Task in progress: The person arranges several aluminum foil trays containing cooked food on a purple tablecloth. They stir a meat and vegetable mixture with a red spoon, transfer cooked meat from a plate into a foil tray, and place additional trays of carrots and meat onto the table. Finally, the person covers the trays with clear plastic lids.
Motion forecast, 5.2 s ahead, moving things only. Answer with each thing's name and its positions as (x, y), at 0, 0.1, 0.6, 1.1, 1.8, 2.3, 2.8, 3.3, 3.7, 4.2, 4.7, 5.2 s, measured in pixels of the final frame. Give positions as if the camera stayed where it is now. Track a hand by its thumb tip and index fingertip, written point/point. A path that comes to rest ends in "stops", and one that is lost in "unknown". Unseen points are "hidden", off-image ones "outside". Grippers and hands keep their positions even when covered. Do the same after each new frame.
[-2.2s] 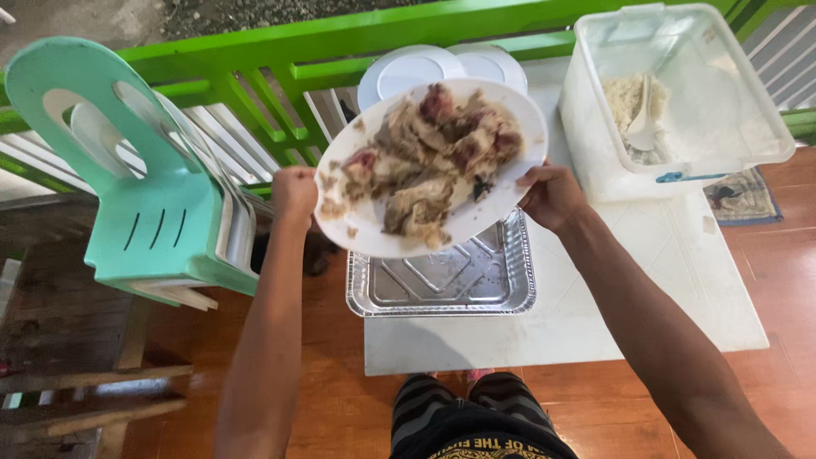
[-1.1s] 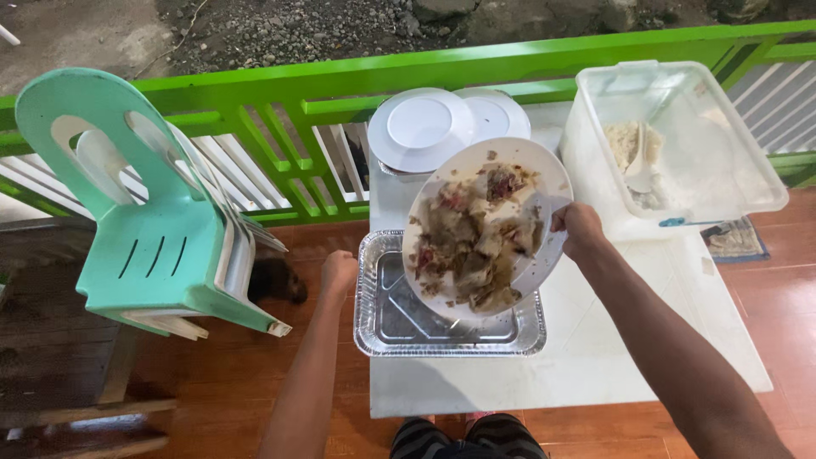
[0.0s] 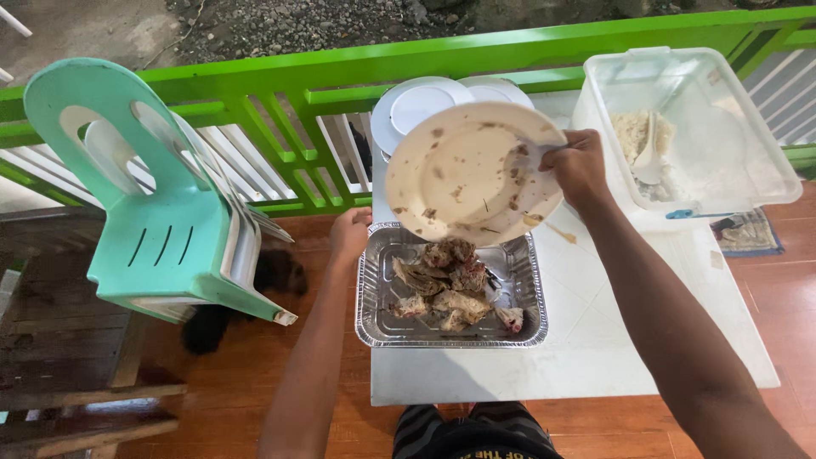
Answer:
white oval platter: (476, 175) (484, 163) (531, 157) (683, 179) (782, 332) (732, 277) (626, 217) (661, 271) (732, 366) (658, 332) (665, 308) (665, 308)
round white plate: (418, 112) (418, 112) (418, 112) (418, 112) (418, 112) (418, 112) (418, 112) (418, 112) (418, 112) (418, 112) (418, 112) (425, 128)
round white plate: (497, 92) (497, 92) (497, 92) (497, 92) (497, 92) (497, 92) (497, 92) (497, 92) (497, 92) (497, 92) (497, 92) (482, 116)
left hand: (360, 224)/(368, 210) (361, 224)/(366, 212) (367, 264)/(364, 269) (387, 261)/(387, 260) (436, 247)/(424, 231) (469, 240)/(473, 229) (449, 226)/(452, 221) (440, 217)/(443, 217) (517, 214)/(526, 213) (522, 206)/(530, 203) (451, 149)/(451, 146) (379, 186)/(361, 194)
right hand: (545, 163)/(533, 148) (556, 162)/(543, 143) (613, 162)/(604, 146) (780, 234)/(793, 210) outside outside (737, 268)/(722, 239) (774, 326)/(756, 306) outside (747, 359)/(747, 350) (559, 241)/(550, 245) (502, 163)/(509, 164)

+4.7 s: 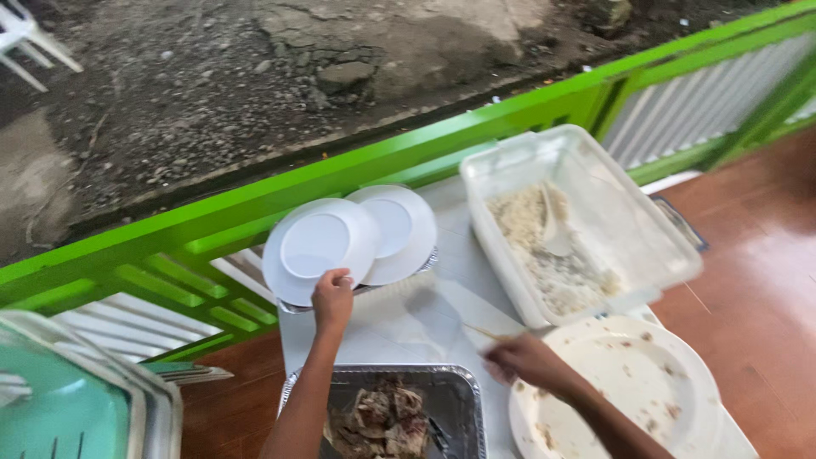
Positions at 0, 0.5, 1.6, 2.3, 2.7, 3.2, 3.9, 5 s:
foil tray for meat chunks: (385, 421) (385, 421) (385, 421) (385, 421) (385, 421) (385, 421) (409, 396) (535, 426)
cooked meat chunks: (383, 425) (383, 425) (383, 425) (383, 425) (383, 425) (383, 425) (407, 389) (525, 425)
foil tray of orange sticks: (367, 286) (367, 286) (367, 286) (367, 286) (406, 215) (405, 215) (360, 218) (384, 266)
round white plate: (319, 250) (303, 296) (340, 295) (415, 325) (569, 356) (685, 392) (662, 383) (662, 383)
round white plate: (393, 231) (373, 270) (404, 338) (418, 343) (567, 368) (682, 402) (660, 390) (660, 390)
left hand: (345, 280)/(347, 273) (277, 334)/(258, 349) (340, 357)/(348, 316) (386, 369)/(391, 338) (357, 264)/(342, 262) (362, 258)/(362, 256) (309, 275)/(318, 254) (314, 361)/(334, 316)
right hand: (500, 356)/(492, 361) (415, 265)/(424, 260) (457, 311)/(447, 308) (475, 311)/(476, 298) (636, 347)/(619, 332) (759, 400)/(752, 394) (487, 393)/(494, 390) outside

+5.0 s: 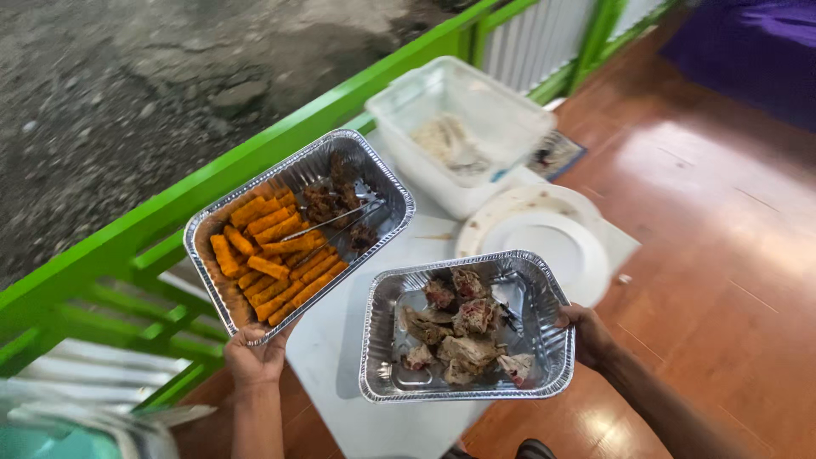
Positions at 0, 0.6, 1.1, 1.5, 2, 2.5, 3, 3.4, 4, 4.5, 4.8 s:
foil tray for meat chunks: (467, 326) (547, 366) (665, 403) (765, 390) outside outside outside outside outside hidden hidden
cooked meat chunks: (459, 329) (548, 368) (675, 410) (776, 397) outside outside outside outside outside hidden hidden
foil tray of orange sticks: (300, 233) (434, 271) (512, 280) (580, 233) (717, 212) outside outside outside outside hidden hidden
left hand: (258, 332)/(268, 294) (383, 347)/(390, 309) (456, 363)/(460, 332) (509, 333)/(515, 313) (606, 270)/(627, 268) (796, 221)/(807, 226) outside outside outside outside outside
right hand: (557, 322)/(539, 317) (631, 375)/(615, 368) (723, 360)/(679, 371) outside/(771, 353) outside outside outside outside unknown

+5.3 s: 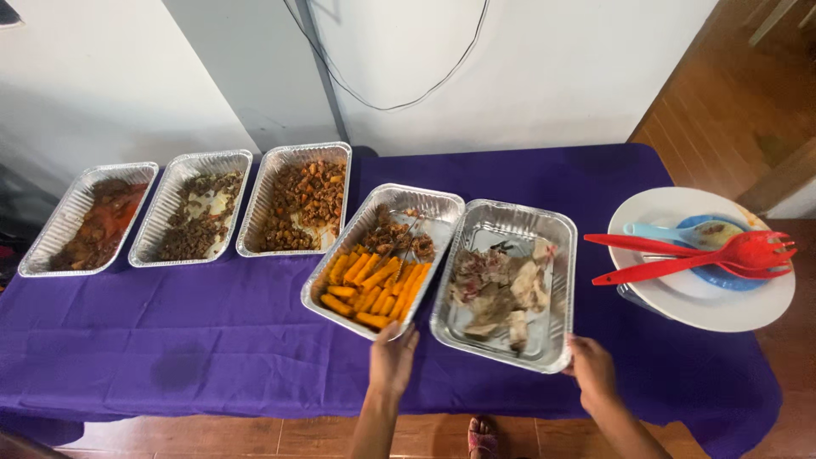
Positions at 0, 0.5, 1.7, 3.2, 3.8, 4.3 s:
foil tray for meat chunks: (505, 284) (506, 255) (521, 197) (528, 197) (528, 197) (521, 197)
cooked meat chunks: (501, 291) (498, 261) (509, 203) (518, 205) (518, 205) (510, 205)
foil tray of orange sticks: (384, 260) (384, 242) (398, 202) stops
left hand: (393, 323)/(400, 312) (391, 301)/(391, 297) (328, 255)/(347, 269) (306, 267)/(304, 268) (302, 261)/(305, 264) (362, 261)/(360, 263)
right hand: (567, 338)/(562, 343) (530, 323)/(521, 325) (529, 253)/(526, 257) (436, 259)/(432, 264) (439, 261)/(434, 267) (499, 260)/(491, 264)

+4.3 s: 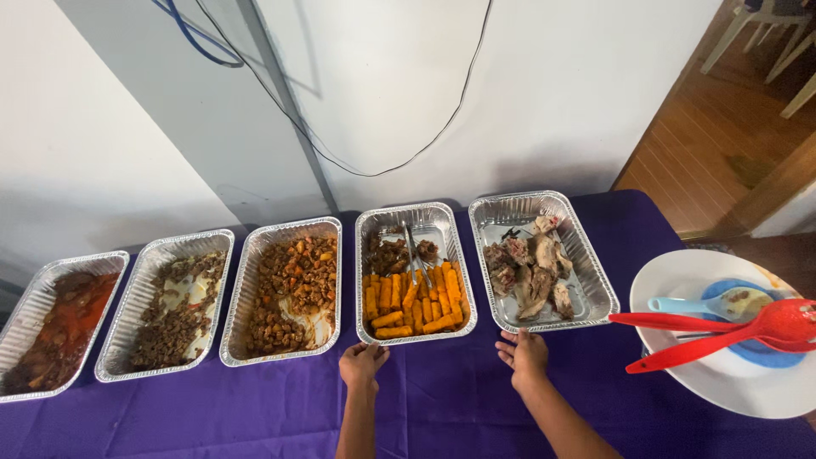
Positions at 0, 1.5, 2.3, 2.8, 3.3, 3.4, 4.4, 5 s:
left hand: (374, 343)/(371, 343) outside outside outside outside outside outside (36, 432)/(50, 415)
right hand: (523, 327)/(514, 330) (335, 455)/outside outside outside outside outside outside outside/(86, 445)

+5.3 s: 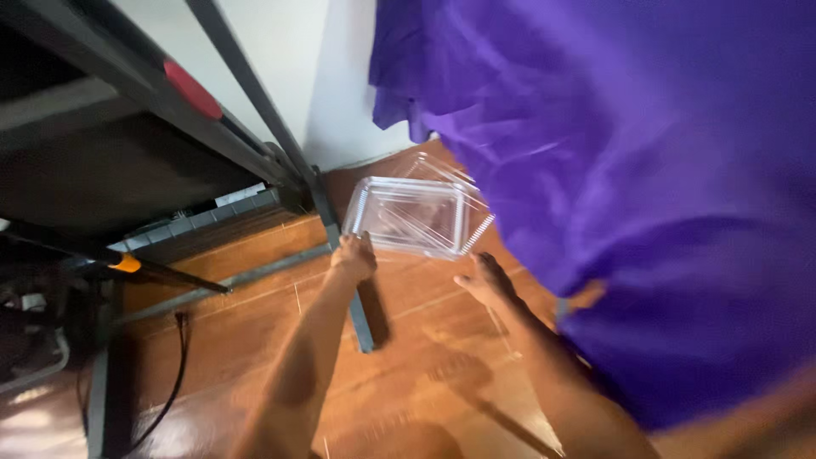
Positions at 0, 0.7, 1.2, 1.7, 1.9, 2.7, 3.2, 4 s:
clear plastic lid: (407, 217) (389, 197) (371, 189) (397, 213) (400, 251) hidden hidden outside
clear plastic lid: (446, 201) (446, 201) (415, 214) (397, 227) (395, 262) hidden hidden outside
left hand: (366, 251)/(361, 235) (329, 287)/(330, 268) (347, 279)/(342, 275) (374, 277)/(365, 288) (365, 279)/(360, 295) (413, 255)/(415, 298) outside (810, 10)/(812, 39)
right hand: (457, 278)/(473, 252) (432, 250)/(437, 245) (403, 249)/(406, 238) (414, 274)/(425, 268) (455, 285)/(466, 277) unknown

